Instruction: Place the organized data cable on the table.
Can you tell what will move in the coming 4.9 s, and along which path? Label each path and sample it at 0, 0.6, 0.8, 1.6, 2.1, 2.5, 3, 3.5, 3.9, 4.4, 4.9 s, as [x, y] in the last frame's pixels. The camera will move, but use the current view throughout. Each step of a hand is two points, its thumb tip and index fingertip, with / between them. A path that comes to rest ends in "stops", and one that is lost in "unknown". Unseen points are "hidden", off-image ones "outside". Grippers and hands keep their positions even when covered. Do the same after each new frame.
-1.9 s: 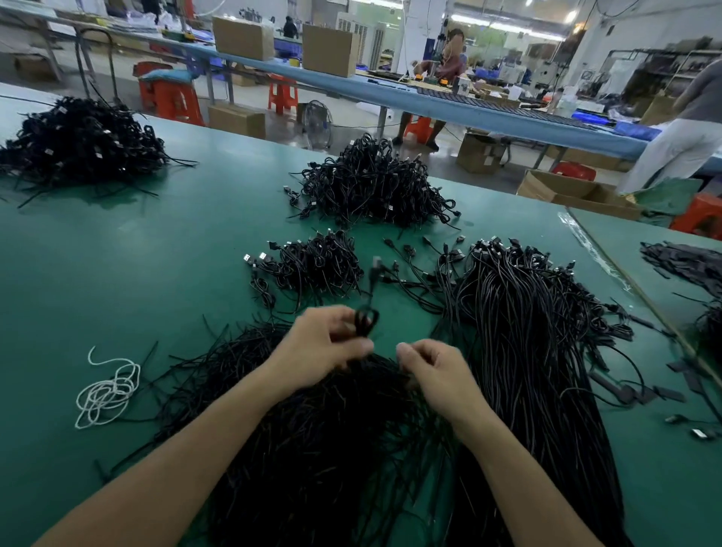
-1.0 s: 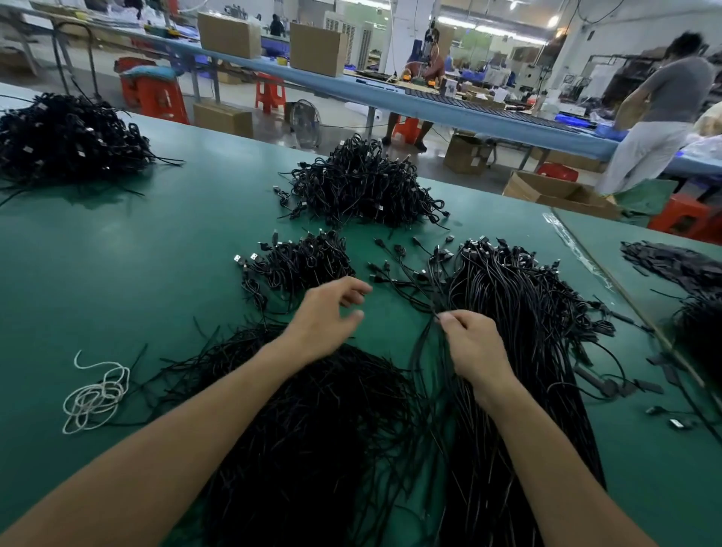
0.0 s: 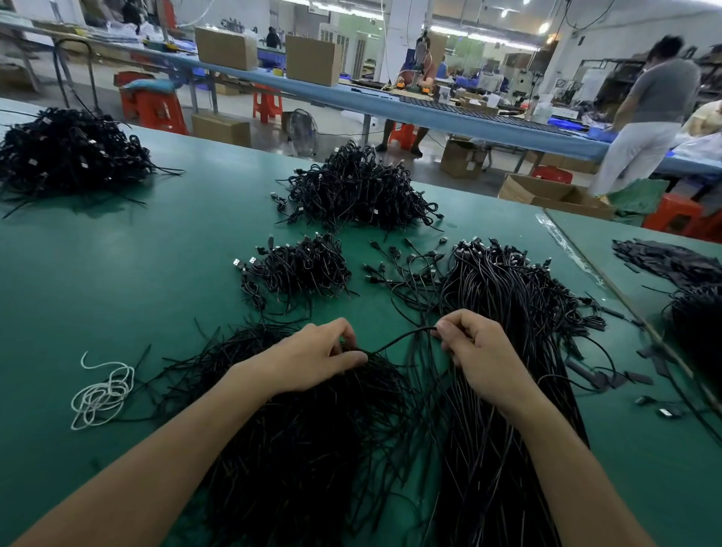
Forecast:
black data cable: [397, 338] [371, 307] [342, 345] [371, 327] [348, 313] [334, 300] [366, 345] [353, 316] [372, 374] [360, 370] [362, 367]
left hand: [364, 352]/[353, 351] [354, 253]/[393, 263] [339, 260]/[375, 255] [368, 273]/[406, 282] [330, 273]/[356, 275] [305, 250]/[338, 241] [385, 315]/[391, 352] [348, 268]/[384, 271] [396, 328]/[391, 377] [390, 322]/[362, 359] [373, 310]/[399, 377]
right hand: [441, 321]/[434, 338] [400, 337]/[393, 363] [370, 361]/[372, 388] [377, 332]/[372, 362] [412, 333]/[408, 341] [389, 360]/[387, 368] [389, 313]/[401, 331] [363, 354]/[356, 372] [381, 352]/[391, 361] [382, 343]/[388, 342] [369, 326]/[367, 328]

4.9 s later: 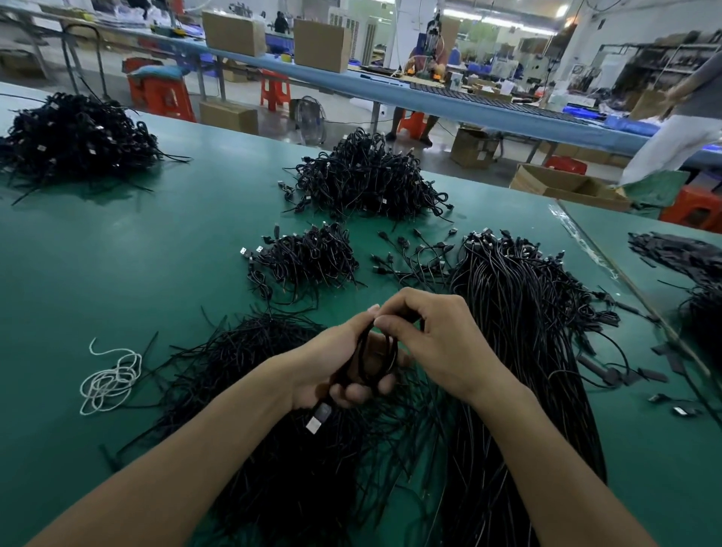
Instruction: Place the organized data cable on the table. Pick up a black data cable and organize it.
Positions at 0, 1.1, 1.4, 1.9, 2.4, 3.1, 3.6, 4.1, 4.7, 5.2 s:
black data cable: [370, 359] [338, 318] [347, 320] [352, 306] [360, 366] [381, 372] [384, 395] [380, 385] [392, 302] [388, 319]
black twist tie: hidden [400, 360] [429, 303] [349, 303] [356, 326] [373, 346] [374, 376] [383, 344] [392, 309] [389, 320]
left hand: [382, 301]/[408, 369] [339, 282]/[338, 329] [341, 280]/[347, 339] [346, 267]/[394, 280] [378, 338]/[372, 352] [405, 379]/[407, 397] [401, 411]/[414, 430] [396, 403]/[404, 413] [392, 317]/[392, 296] [353, 273]/[387, 288]
right hand: [378, 317]/[376, 320] [404, 373]/[406, 377] [442, 293]/[439, 294] [378, 301]/[370, 311] [371, 341]/[365, 340] [372, 354]/[363, 346] [372, 380]/[369, 377] [366, 366]/[363, 367] [397, 306]/[391, 310] [390, 322]/[387, 334]

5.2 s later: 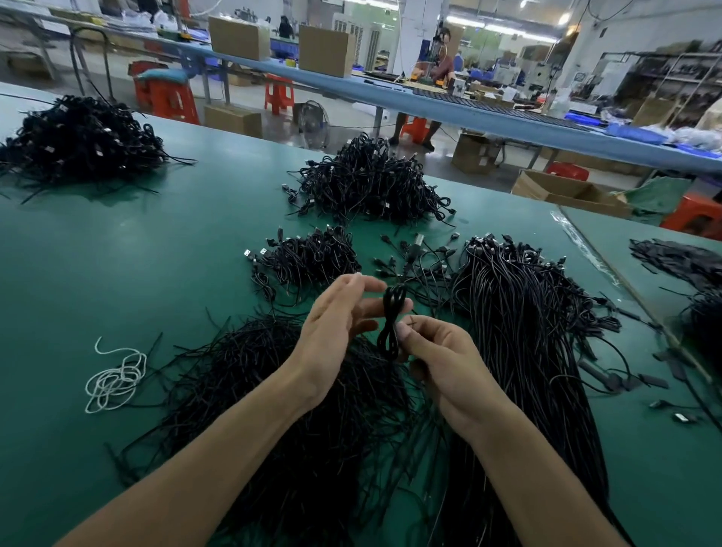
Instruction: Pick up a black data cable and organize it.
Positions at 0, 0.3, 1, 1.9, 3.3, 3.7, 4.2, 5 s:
black data cable: hidden hidden hidden hidden [432, 336] [430, 327] [386, 302] [398, 328]
black twist tie: [393, 324] [394, 325] [380, 331] [384, 330] hidden hidden hidden hidden
left hand: [357, 278]/[390, 292] [407, 337]/[390, 325] [375, 274]/[395, 309] [361, 312]/[393, 316] [371, 302]/[383, 300] [363, 310]/[374, 306] [366, 263]/[378, 269] [396, 302]/[361, 337]
right hand: [393, 325]/[391, 337] [394, 318]/[393, 326] [383, 333]/[375, 334] [385, 331]/[385, 338] [437, 350]/[446, 356] [443, 339]/[442, 343] [416, 309]/[407, 348] [410, 343]/[404, 340]

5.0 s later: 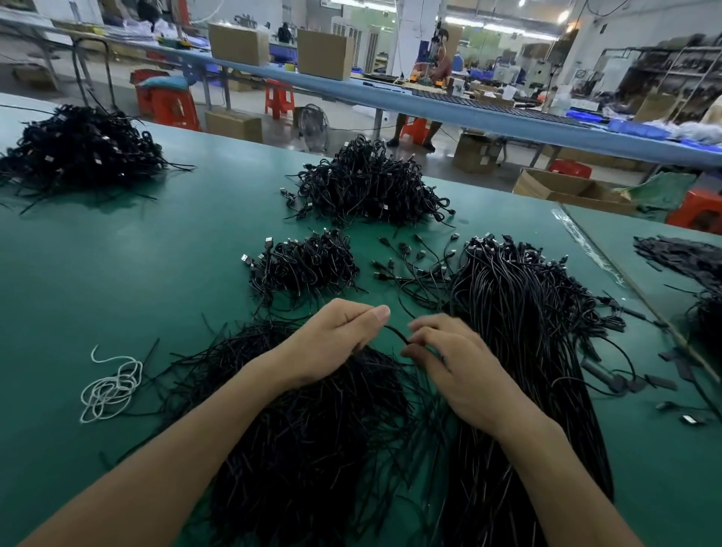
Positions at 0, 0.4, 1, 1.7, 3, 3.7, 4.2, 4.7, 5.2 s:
black data cable: [394, 332] [364, 339] [384, 355] [376, 348] [373, 373] [320, 334] [321, 331] [343, 327] [354, 371]
black twist tie: hidden hidden hidden hidden hidden [372, 378] [397, 360] [323, 323] [347, 333]
left hand: [390, 305]/[355, 342] [388, 290]/[417, 329] [407, 311]/[392, 377] [393, 315]/[388, 375] [385, 321]/[359, 374] [319, 303]/[325, 341] [325, 301]/[327, 347] [325, 279]/[379, 303] [374, 349]/[358, 374]
right hand: [406, 346]/[400, 343] [389, 339]/[382, 367] [406, 297]/[400, 315] [421, 305]/[423, 321] [381, 344]/[394, 351] [371, 377]/[384, 391] [398, 357]/[400, 366] [359, 338]/[355, 334] [359, 352]/[359, 354]

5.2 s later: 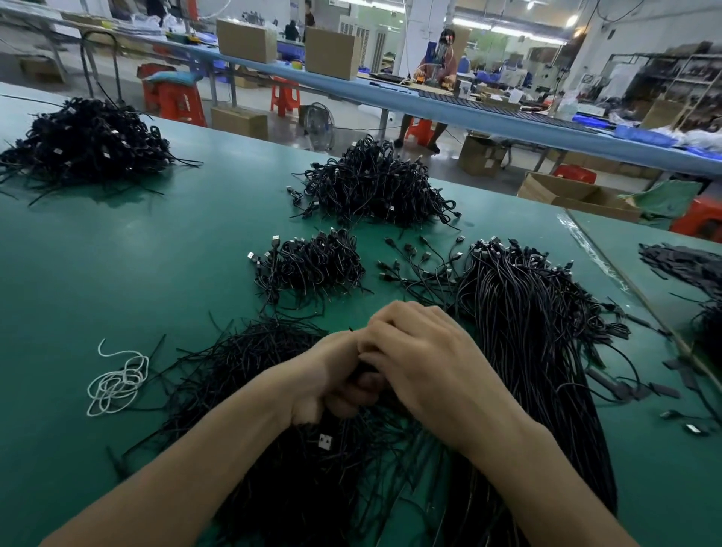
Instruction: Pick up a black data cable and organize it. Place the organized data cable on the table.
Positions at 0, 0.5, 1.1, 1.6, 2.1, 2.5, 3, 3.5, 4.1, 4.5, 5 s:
black data cable: [363, 372] [380, 391] [361, 377] [385, 334] [377, 324] [404, 322] [380, 330] [396, 326] [372, 332] [326, 253] [327, 268]
black twist tie: [357, 334] [380, 363] [384, 348] [387, 335] [382, 334] [405, 324] [385, 339] [398, 328] [379, 343] hidden hidden
left hand: [381, 351]/[367, 374] [399, 426]/[392, 402] [390, 366]/[406, 363] [407, 358]/[405, 349] [351, 308]/[364, 259] [411, 341]/[393, 334] [360, 283]/[386, 302] [408, 335]/[384, 340] [391, 353]/[386, 327] [341, 264]/[320, 249] [335, 274]/[341, 266]
right hand: [369, 353]/[368, 355] [366, 373]/[369, 352] [390, 337]/[390, 347] [391, 328]/[392, 331] [388, 330]/[387, 348] [415, 308]/[412, 316] [391, 332]/[389, 343] [405, 322]/[401, 324] [381, 344]/[372, 360] [428, 346]/[443, 341] [448, 358]/[449, 359]

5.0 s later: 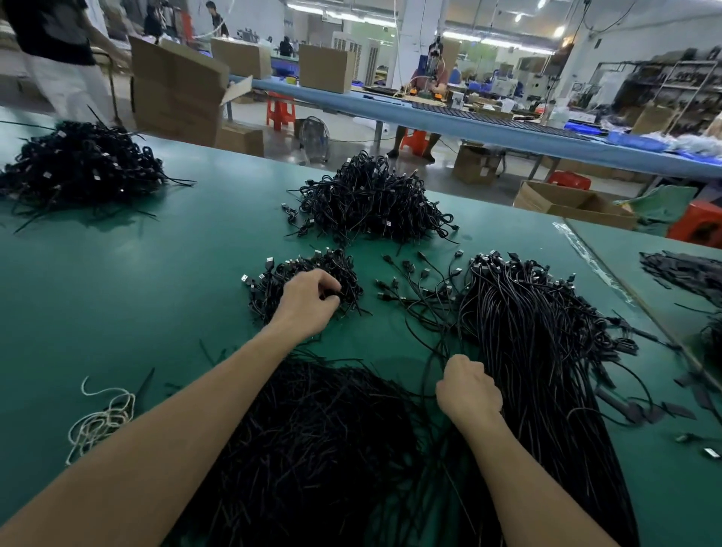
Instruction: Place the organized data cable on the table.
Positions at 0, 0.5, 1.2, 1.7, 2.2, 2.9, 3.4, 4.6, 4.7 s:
black data cable: hidden [445, 360] [405, 327] [414, 324] [427, 335] [403, 391] [357, 359] [375, 393] [360, 402]
left hand: [334, 297]/[340, 289] [371, 331]/[374, 332] [411, 336]/[425, 296] [381, 291]/[362, 309] [416, 338]/[384, 389] [417, 352]/[410, 408] [346, 295]/[390, 300] [399, 355]/[384, 410] [399, 360]/[369, 405]
right hand: [453, 381]/[454, 383] [455, 387]/[462, 385] [402, 310]/[391, 324] [485, 349]/[489, 370] [459, 317]/[445, 339] [408, 374]/[414, 391] [385, 399]/[391, 440] [396, 373]/[411, 377] [396, 383]/[407, 382]

